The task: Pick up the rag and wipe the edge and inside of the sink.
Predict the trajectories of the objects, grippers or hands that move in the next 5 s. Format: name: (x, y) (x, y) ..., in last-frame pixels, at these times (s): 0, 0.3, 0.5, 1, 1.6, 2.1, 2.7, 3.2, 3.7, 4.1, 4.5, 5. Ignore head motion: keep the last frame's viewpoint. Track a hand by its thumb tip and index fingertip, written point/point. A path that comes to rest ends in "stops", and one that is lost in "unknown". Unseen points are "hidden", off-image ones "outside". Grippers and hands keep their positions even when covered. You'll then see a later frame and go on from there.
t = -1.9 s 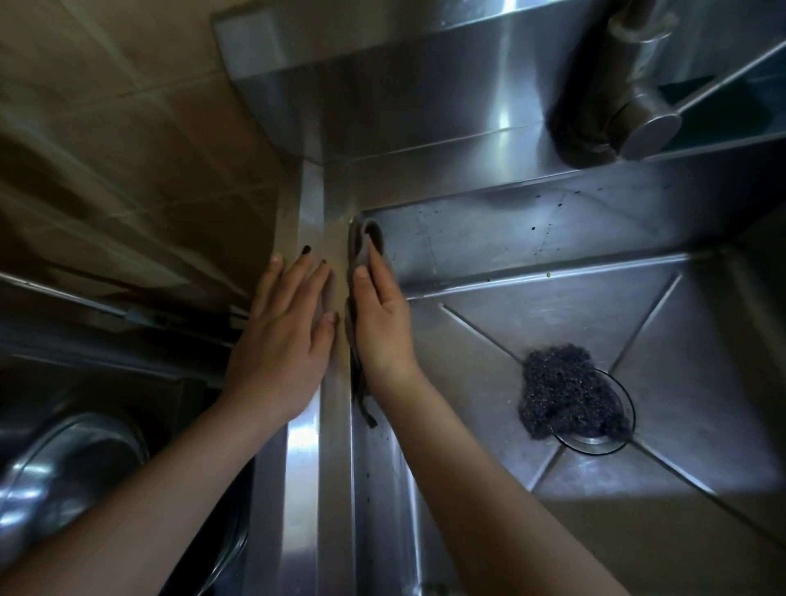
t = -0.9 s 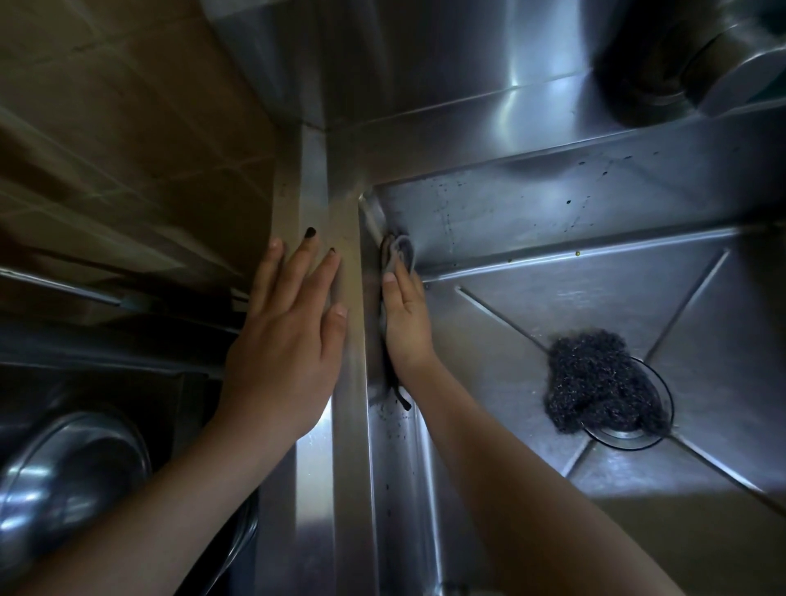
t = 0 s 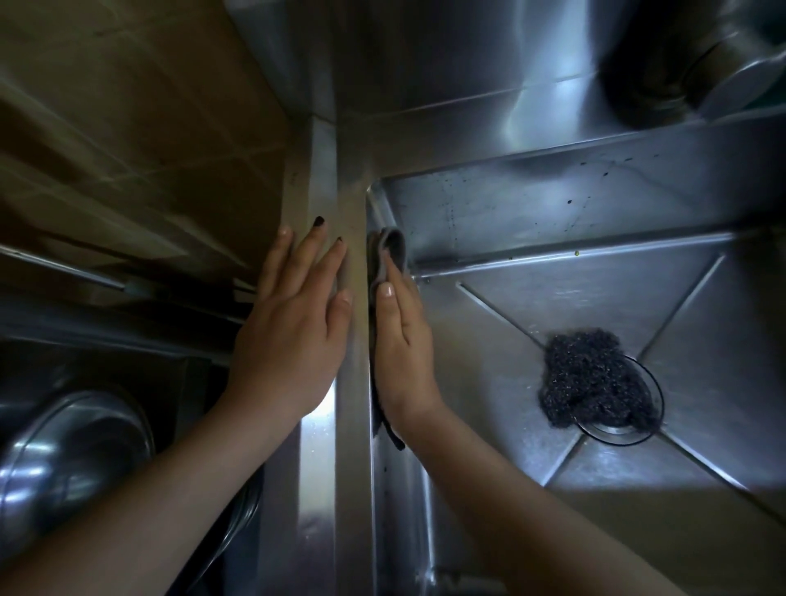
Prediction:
gray cloth rag: (379, 313) (381, 283) (392, 287) (405, 367) (388, 287) (405, 330) (413, 364) (403, 393) (385, 417) (384, 396) (407, 390) (397, 442)
left hand: (346, 284)/(339, 227) (346, 283)/(338, 229) (344, 282)/(337, 231) (344, 282)/(338, 230) (346, 281)/(337, 230) (344, 281)/(337, 230) (341, 275)/(339, 228) (339, 306)/(339, 260) (349, 393)/(337, 322) (347, 381)/(339, 323) stops
right hand: (384, 285)/(375, 246) (383, 257)/(376, 225) (390, 264)/(391, 238) (403, 336)/(401, 316) (383, 261)/(388, 233) (398, 303)/(397, 284) (416, 323)/(406, 317) (409, 340)/(389, 325) (378, 400)/(373, 342) (378, 385)/(385, 337) (400, 368)/(408, 337) (393, 421)/(390, 381)

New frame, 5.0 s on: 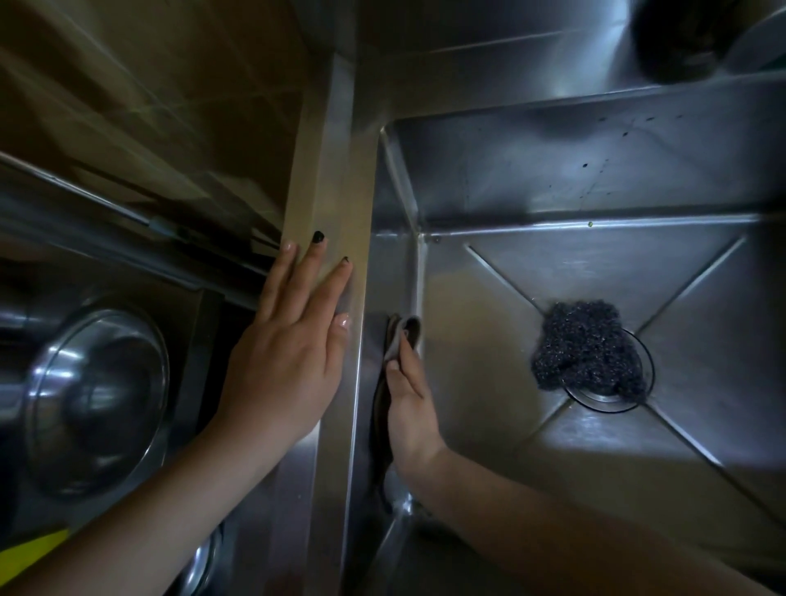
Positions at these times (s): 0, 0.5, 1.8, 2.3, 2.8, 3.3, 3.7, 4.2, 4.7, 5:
gray cloth rag: (388, 381) (378, 332) (411, 415) (383, 507) (373, 524) (387, 475) (410, 460) (383, 514) (372, 531) (397, 480)
left hand: (340, 305)/(338, 253) (341, 304)/(339, 255) (338, 307)/(346, 266) (321, 435)/(342, 376) (320, 470)/(328, 407) stops
right hand: (386, 361)/(387, 325) (372, 314)/(382, 268) (406, 381)/(413, 338) (374, 496)/(373, 416) (351, 535)/(365, 418) (370, 503)/(378, 405) (397, 474)/(401, 400) (360, 539)/(374, 431) (346, 584)/(379, 436) (381, 524)/(385, 414)

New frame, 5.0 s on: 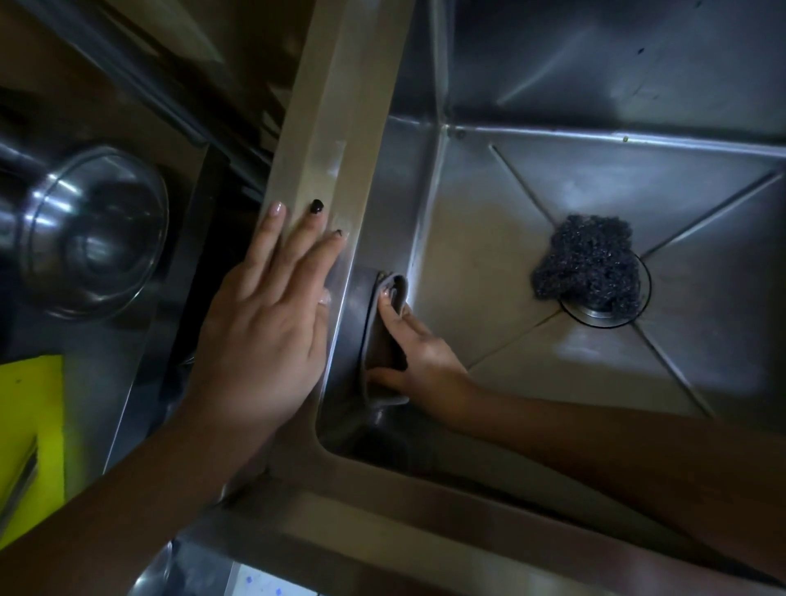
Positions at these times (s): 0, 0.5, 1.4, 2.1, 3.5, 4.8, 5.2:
gray cloth rag: (383, 342) (391, 354) (407, 370) (486, 122) (486, 11) (487, 24) (478, 96)
left hand: (314, 281)/(330, 225) (314, 281)/(329, 227) (311, 270)/(327, 228) (356, 13)/outside outside outside outside
right hand: (362, 376)/(382, 282) (374, 379)/(390, 296) (386, 406)/(410, 269) (469, 99)/(538, 27) outside outside (455, 75)/(506, 81)

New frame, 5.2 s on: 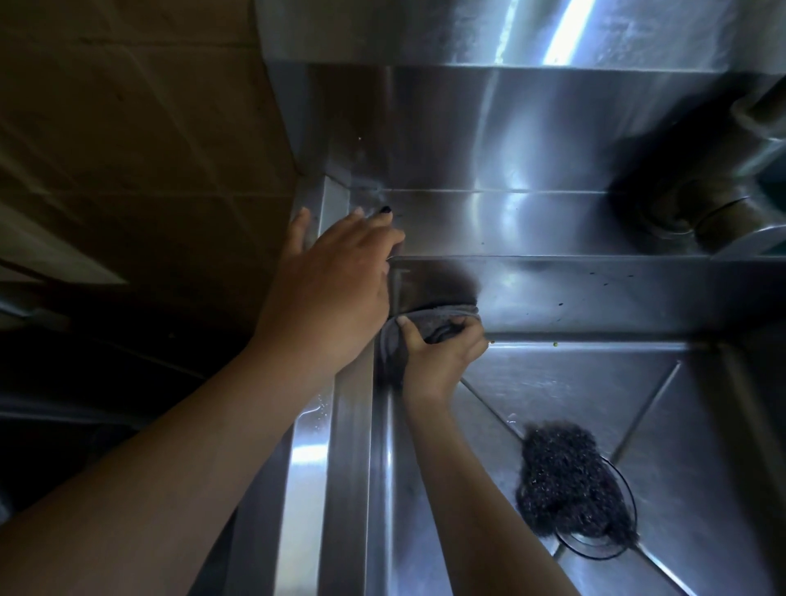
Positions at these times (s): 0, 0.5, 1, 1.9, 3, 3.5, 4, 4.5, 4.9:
gray cloth rag: (424, 334) (428, 362) (507, 379) (530, 313) (502, 333) (510, 335) (556, 292) (522, 320) (497, 344)
left hand: (381, 250)/(402, 222) (391, 249)/(402, 222) (390, 262)/(394, 245) (449, 273)/(424, 292) (457, 263)/(433, 297) (475, 264)/(434, 295) (481, 270)/(436, 295) (470, 271)/(435, 296) (475, 268)/(432, 295)
right hand: (398, 318)/(446, 319) (418, 348)/(447, 336) (496, 353)/(536, 346) (529, 275)/(576, 277) (485, 315)/(529, 313) (506, 311)/(550, 314) (546, 263)/(611, 262) (510, 297)/(564, 300) (493, 328)/(530, 325)

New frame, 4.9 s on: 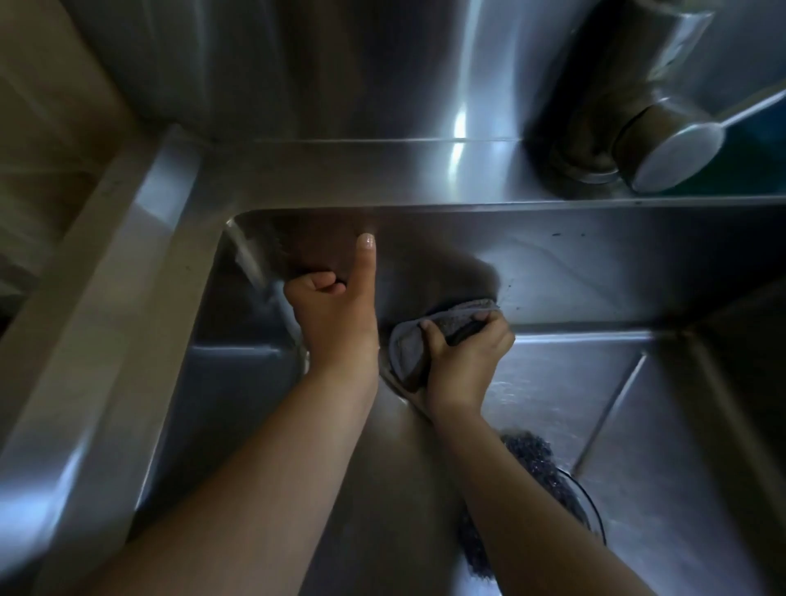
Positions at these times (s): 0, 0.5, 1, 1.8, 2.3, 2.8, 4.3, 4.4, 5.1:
gray cloth rag: (432, 338) (460, 365) (571, 277) (521, 303) (507, 333) (549, 266) (669, 289) (684, 282) (641, 266)
left hand: (372, 231)/(333, 272) (374, 255)/(364, 292) (481, 226)/(427, 259) (458, 236)/(429, 262) (455, 235)/(426, 264) (460, 234)/(430, 263) (531, 239)/(508, 283) (541, 240)/(521, 274) (557, 226)/(527, 260)
right hand: (427, 320)/(468, 314) (466, 332)/(495, 316) (570, 241)/(630, 231) (508, 282)/(556, 278) (501, 312)/(545, 312) (548, 226)/(612, 232) (660, 252)/(744, 256) (674, 244)/(755, 245) (628, 237)/(698, 246)

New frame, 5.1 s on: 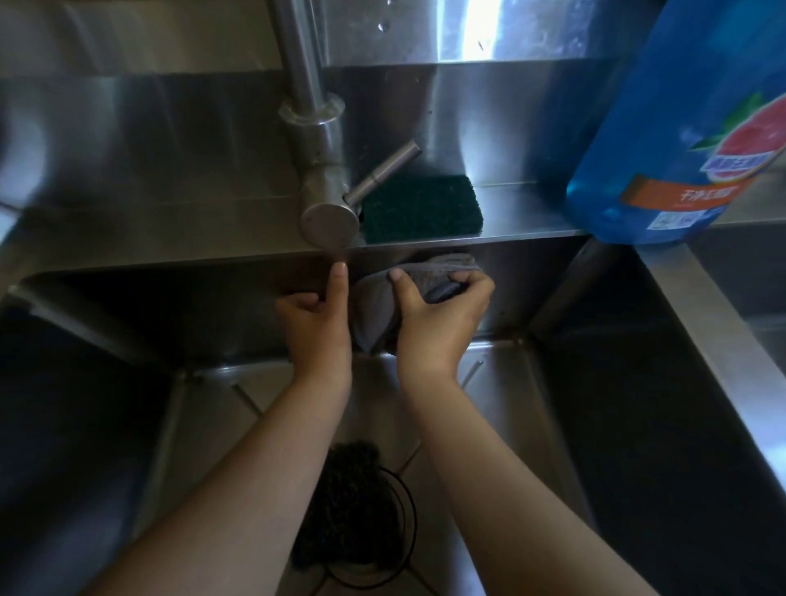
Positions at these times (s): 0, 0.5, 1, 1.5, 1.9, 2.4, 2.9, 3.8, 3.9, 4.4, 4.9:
gray cloth rag: (405, 295) (409, 349) (438, 304) (440, 314) (435, 347) (467, 346) (519, 281) (484, 339) (481, 342) (511, 291) (493, 331)
left hand: (334, 265)/(318, 293) (335, 265)/(316, 294) (337, 267)/(320, 296) (336, 265)/(322, 296) (337, 268)/(322, 297) (361, 277)/(360, 303) (431, 255)/(411, 288) (429, 260)/(414, 289) (429, 260)/(414, 289) (427, 258)/(410, 288) (428, 258)/(424, 296)
right hand: (394, 271)/(447, 276) (412, 329)/(447, 332) (436, 277)/(482, 279) (438, 292)/(484, 294) (440, 330)/(477, 328) (477, 321)/(512, 317) (519, 254)/(567, 244) (489, 315)/(530, 315) (486, 318)/(528, 320) (520, 268)/(562, 259) (497, 309)/(539, 305)

